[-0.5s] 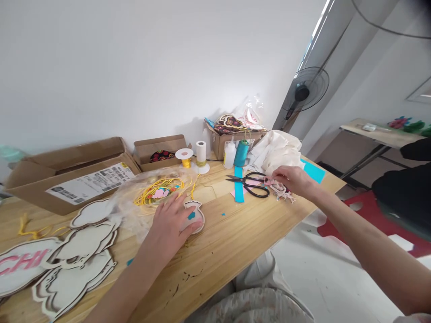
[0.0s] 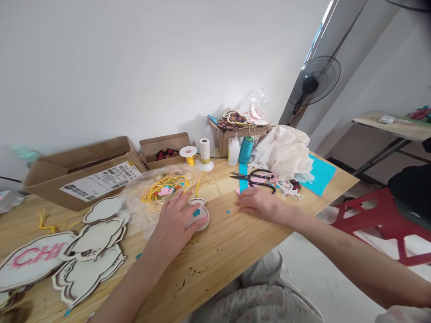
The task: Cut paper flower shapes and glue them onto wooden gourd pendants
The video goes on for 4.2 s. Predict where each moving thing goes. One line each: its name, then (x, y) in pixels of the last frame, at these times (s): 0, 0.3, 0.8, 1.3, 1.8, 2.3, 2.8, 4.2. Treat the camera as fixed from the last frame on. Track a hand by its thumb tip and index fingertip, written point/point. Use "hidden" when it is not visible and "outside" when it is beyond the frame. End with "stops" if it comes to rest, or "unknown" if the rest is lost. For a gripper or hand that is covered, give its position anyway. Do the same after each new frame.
right hand: (242, 206)/(238, 209) (233, 206)/(233, 211) (261, 195)/(262, 197) (244, 201)/(246, 200) (246, 201)/(245, 207) (283, 181)/(277, 184) (258, 200)/(258, 210) (291, 180)/(282, 184)

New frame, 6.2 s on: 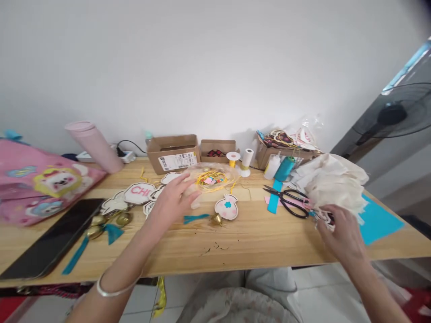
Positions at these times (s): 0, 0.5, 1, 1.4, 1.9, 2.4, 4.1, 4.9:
brass bell with teal tassel: (216, 219) (216, 219) (215, 228) (210, 235) (207, 230) hidden (227, 228) (227, 228)
left hand: (200, 195)/(198, 185) (209, 230)/(215, 207) (224, 233)/(226, 219) (227, 239)/(223, 220) (221, 221)/(220, 204) (230, 221)/(227, 198) (234, 200)/(233, 205) (210, 180)/(217, 177)
right hand: (321, 220)/(318, 211) (296, 235)/(295, 225) (301, 243)/(295, 230) (306, 249)/(296, 253) (297, 238)/(296, 231) (282, 223)/(280, 216) (249, 186)/(249, 190) (265, 167)/(268, 161)

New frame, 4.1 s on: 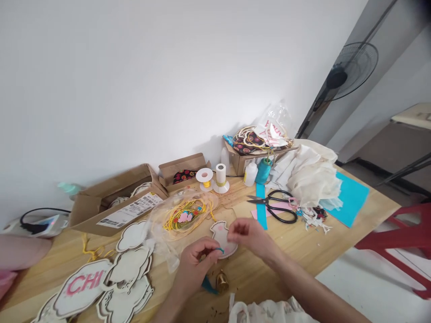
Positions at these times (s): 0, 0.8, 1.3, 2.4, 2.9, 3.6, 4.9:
small blue paper flower: (220, 250) hidden hidden (209, 237) (215, 233) (216, 237) (218, 237)
white glue bottle with yellow label: (251, 173) (246, 179) (236, 195) (257, 202) (248, 202) (250, 221) (251, 232)
left hand: (220, 248)/(220, 253) (180, 239)/(188, 234) (176, 243)/(179, 233) (212, 235)/(214, 234) (217, 231)/(219, 229) (217, 236)/(220, 231) (219, 236)/(223, 235)
right hand: (231, 221)/(233, 222) (243, 182)/(245, 172) (230, 205)/(230, 190) (264, 193)/(245, 193) (237, 218)/(234, 195) (230, 237)/(238, 209) (228, 246)/(234, 223)

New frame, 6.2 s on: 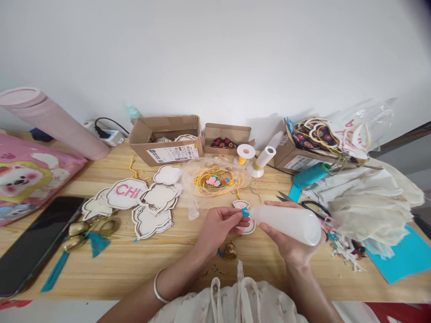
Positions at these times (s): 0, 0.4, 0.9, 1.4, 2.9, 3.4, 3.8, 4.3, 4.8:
white glue bottle with yellow label: (288, 223) (307, 199) (296, 223) (292, 227) (293, 192) (296, 211) (294, 215) (291, 218) (299, 200)
right hand: (260, 221)/(274, 207) (300, 204)/(291, 182) (267, 227)/(273, 205) (261, 227)/(269, 210) (291, 194)/(287, 181) (276, 213)/(290, 194) (269, 216)/(281, 201) (266, 219)/(273, 205) (285, 203)/(294, 188)

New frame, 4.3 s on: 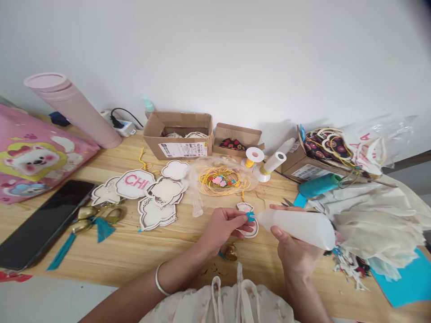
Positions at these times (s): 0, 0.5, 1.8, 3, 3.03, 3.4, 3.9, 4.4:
small blue paper flower: (251, 217) (250, 216) (252, 193) stops
white glue bottle with yellow label: (298, 226) (308, 209) (295, 165) (296, 171) stops
left hand: (252, 215)/(253, 218) (251, 215)/(252, 218) (253, 192)/(252, 194) stops
right hand: (272, 224)/(280, 211) (293, 210)/(303, 195) (357, 141)/(297, 156) (358, 147)/(297, 168) (359, 147)/(297, 169) (357, 149)/(294, 171) (349, 147)/(293, 173) (349, 147)/(291, 174)

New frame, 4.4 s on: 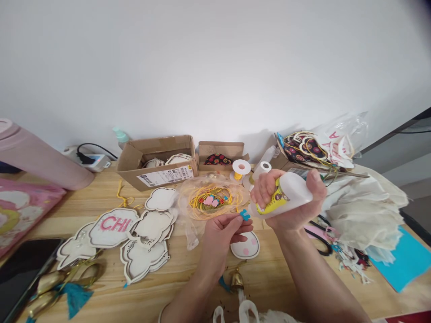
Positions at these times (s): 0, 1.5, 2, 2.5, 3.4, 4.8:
small blue paper flower: (245, 214) (245, 216) (252, 225) stops
white glue bottle with yellow label: (284, 196) (282, 195) (305, 205) (348, 224) (292, 205) (292, 198)
left hand: (245, 214)/(246, 216) (243, 215)/(247, 216) (249, 226)/(252, 226) (252, 225)/(252, 227) (252, 222)/(255, 223) (254, 223)/(256, 226)

